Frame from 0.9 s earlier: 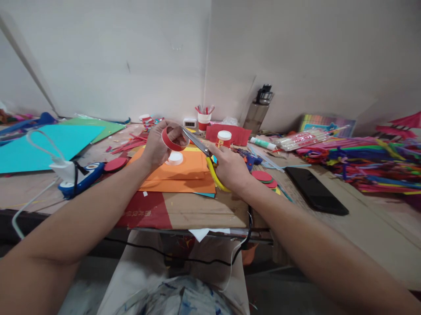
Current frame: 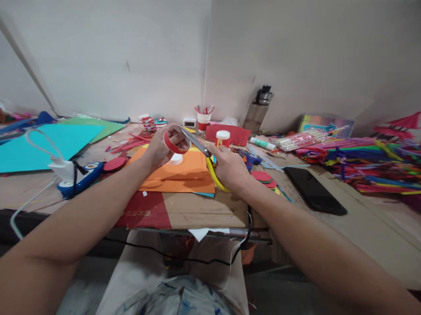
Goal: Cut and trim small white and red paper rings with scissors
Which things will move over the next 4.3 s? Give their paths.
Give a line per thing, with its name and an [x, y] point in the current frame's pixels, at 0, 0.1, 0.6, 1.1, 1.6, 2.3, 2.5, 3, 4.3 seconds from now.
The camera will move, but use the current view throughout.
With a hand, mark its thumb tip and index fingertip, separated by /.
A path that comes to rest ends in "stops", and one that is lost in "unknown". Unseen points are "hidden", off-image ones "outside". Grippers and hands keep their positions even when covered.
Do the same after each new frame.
left hand: [188, 131]/[182, 137] [186, 130]/[181, 132] [188, 131]/[181, 133] [187, 131]/[180, 132] [184, 128]/[177, 130] [188, 134]/[182, 137] [189, 134]/[181, 138] [185, 130]/[182, 135] [183, 127]/[179, 131]

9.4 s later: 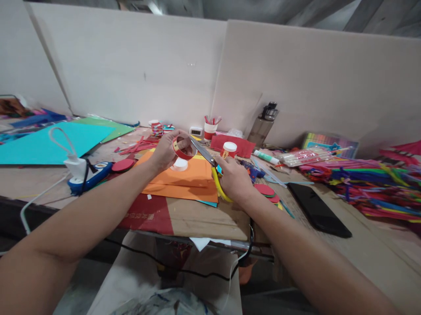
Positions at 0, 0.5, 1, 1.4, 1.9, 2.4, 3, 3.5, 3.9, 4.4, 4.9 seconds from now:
yellow and red handled scissors: [213, 163] [213, 163] [213, 163] [213, 163] [213, 163] [212, 162] [212, 163] [218, 160] [218, 160] [215, 165] [190, 186]
red paper cup ring: [184, 148] [184, 151] [184, 148] [184, 150] [184, 151] [184, 149] [184, 150] [184, 147] [185, 147] [182, 137] [180, 135]
thin white paper ring: hidden hidden hidden hidden hidden hidden hidden [187, 142] [179, 165] stops
left hand: [194, 139]/[189, 142] [196, 142]/[191, 141] [195, 139]/[190, 141] [195, 143]/[191, 141] [197, 143]/[191, 144] [196, 143]/[191, 145] [196, 144]/[192, 145] [196, 142]/[189, 146] [190, 147]/[184, 144] [181, 137]/[177, 136] [182, 134]/[181, 135]
right hand: [216, 169]/[213, 159] [217, 168]/[213, 158] [219, 169]/[213, 160] [217, 168]/[214, 158] [219, 169]/[213, 160] [212, 170]/[211, 159] [217, 170]/[212, 159] [214, 164]/[214, 165] [212, 166]/[214, 169] [211, 170]/[212, 167] [207, 175]/[205, 173]

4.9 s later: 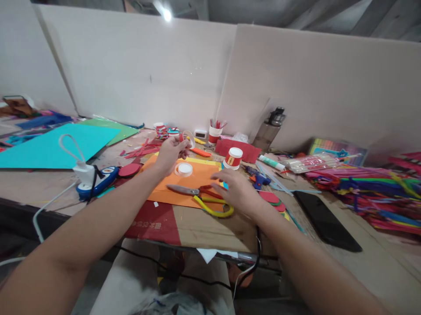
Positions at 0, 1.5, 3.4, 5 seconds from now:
yellow and red handled scissors: [197, 193] [197, 193] [233, 160] hidden
red paper cup ring: [186, 142] [197, 142] [221, 171] [221, 161]
left hand: [189, 140]/[187, 141] [197, 146]/[195, 148] [214, 163]/[215, 169] [219, 169]/[214, 172]
right hand: [213, 183]/[211, 180] [205, 193]/[201, 204] [226, 170]/[228, 157] unknown

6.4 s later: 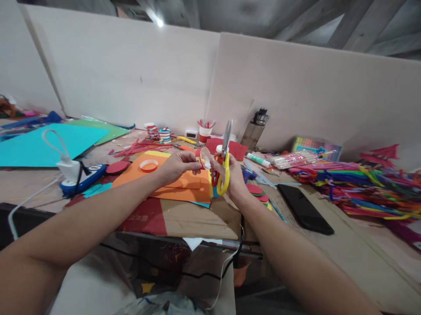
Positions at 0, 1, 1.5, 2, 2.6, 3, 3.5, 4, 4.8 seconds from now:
yellow and red handled scissors: [224, 157] [216, 159] [213, 156] [211, 158] [206, 165] stops
red paper cup ring: [205, 159] [205, 165] [206, 167] [197, 165] [186, 149] [186, 150] [185, 148] stops
right hand: [209, 161]/[217, 156] [203, 169]/[209, 163] [202, 168]/[204, 157] [200, 166]/[202, 162] [199, 171]/[205, 175] [197, 172]/[206, 176] [196, 172]/[206, 178] stops

